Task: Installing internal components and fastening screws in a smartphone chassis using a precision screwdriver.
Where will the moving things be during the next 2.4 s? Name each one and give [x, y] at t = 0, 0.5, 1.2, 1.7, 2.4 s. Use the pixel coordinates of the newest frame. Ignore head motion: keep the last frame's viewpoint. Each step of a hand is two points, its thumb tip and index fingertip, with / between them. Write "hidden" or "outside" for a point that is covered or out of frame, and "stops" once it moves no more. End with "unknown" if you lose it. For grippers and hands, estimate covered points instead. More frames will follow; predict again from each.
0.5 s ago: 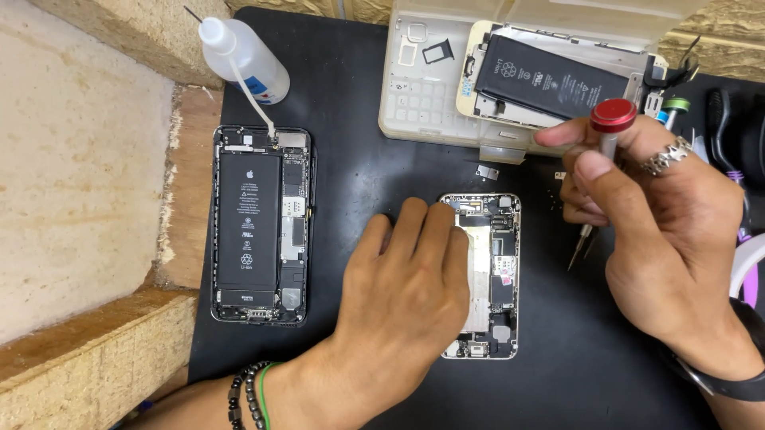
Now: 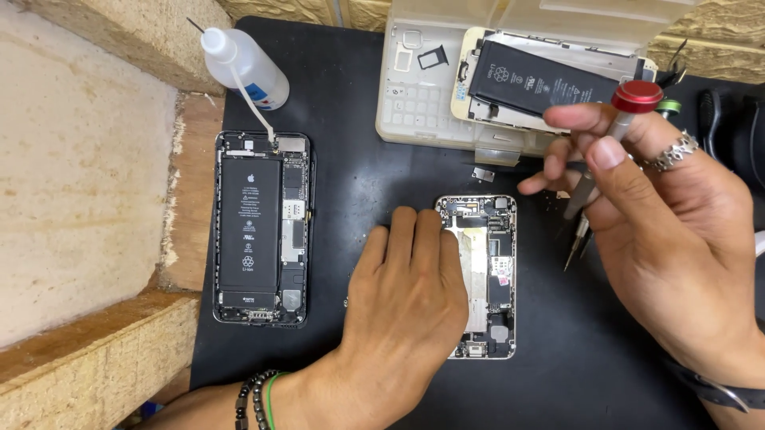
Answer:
silver precision screwdriver with red cap: [599, 164] [576, 159] [550, 172] [549, 181] [519, 225]
left hand: [419, 255]/[437, 262] [364, 231]/[372, 232] [442, 239]/[426, 191] [437, 239]/[431, 195] [490, 256]/[488, 214]
right hand: [602, 148]/[562, 120] [561, 154]/[579, 120] [550, 164]/[607, 137] [564, 165]/[592, 142] [502, 237]/[599, 163]

